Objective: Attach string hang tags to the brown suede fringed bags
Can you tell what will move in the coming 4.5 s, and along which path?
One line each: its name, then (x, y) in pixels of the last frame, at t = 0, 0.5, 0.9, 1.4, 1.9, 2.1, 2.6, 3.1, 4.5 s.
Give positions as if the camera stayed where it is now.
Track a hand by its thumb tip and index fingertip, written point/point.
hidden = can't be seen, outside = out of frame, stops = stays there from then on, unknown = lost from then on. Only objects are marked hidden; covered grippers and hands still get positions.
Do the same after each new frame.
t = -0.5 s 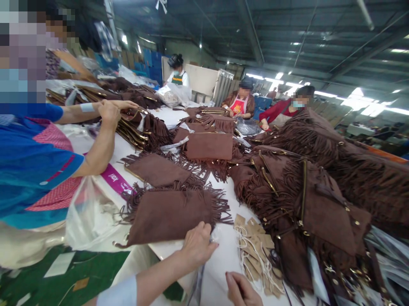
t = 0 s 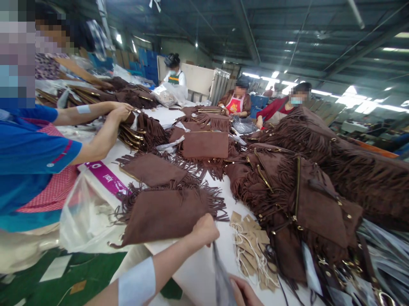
brown suede fringed bag with wrapped strap: (167, 214) (167, 214) (162, 215) (161, 220) stops
kraft hang tag with white string: hidden hidden hidden (232, 273) (230, 265) stops
left hand: (211, 230)/(214, 226) (212, 229)/(211, 223) (206, 228)/(209, 228) (202, 243)/(205, 242) (203, 247)/(203, 244) (203, 247)/(204, 245) (202, 243)/(203, 242) (203, 244)/(209, 243) (202, 236)/(207, 235)

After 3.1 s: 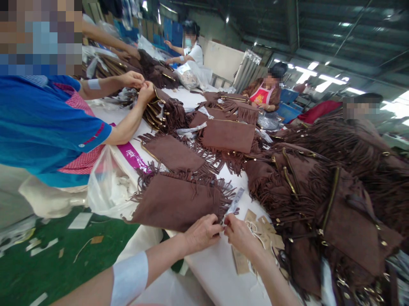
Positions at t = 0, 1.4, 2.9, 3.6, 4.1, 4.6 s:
kraft hang tag with white string: (240, 260) (242, 260) hidden (227, 244) (229, 251) (219, 249)
left hand: (218, 235)/(223, 235) (217, 227)/(222, 227) (209, 228)/(212, 231) (217, 234)/(214, 236) (210, 251)/(211, 250) (220, 255)/(216, 257)
right hand: (229, 226)/(223, 226) (218, 229)/(215, 228) (217, 236)/(213, 230) (225, 244)/(226, 234) (228, 246)/(226, 248) (219, 253)/(218, 250)

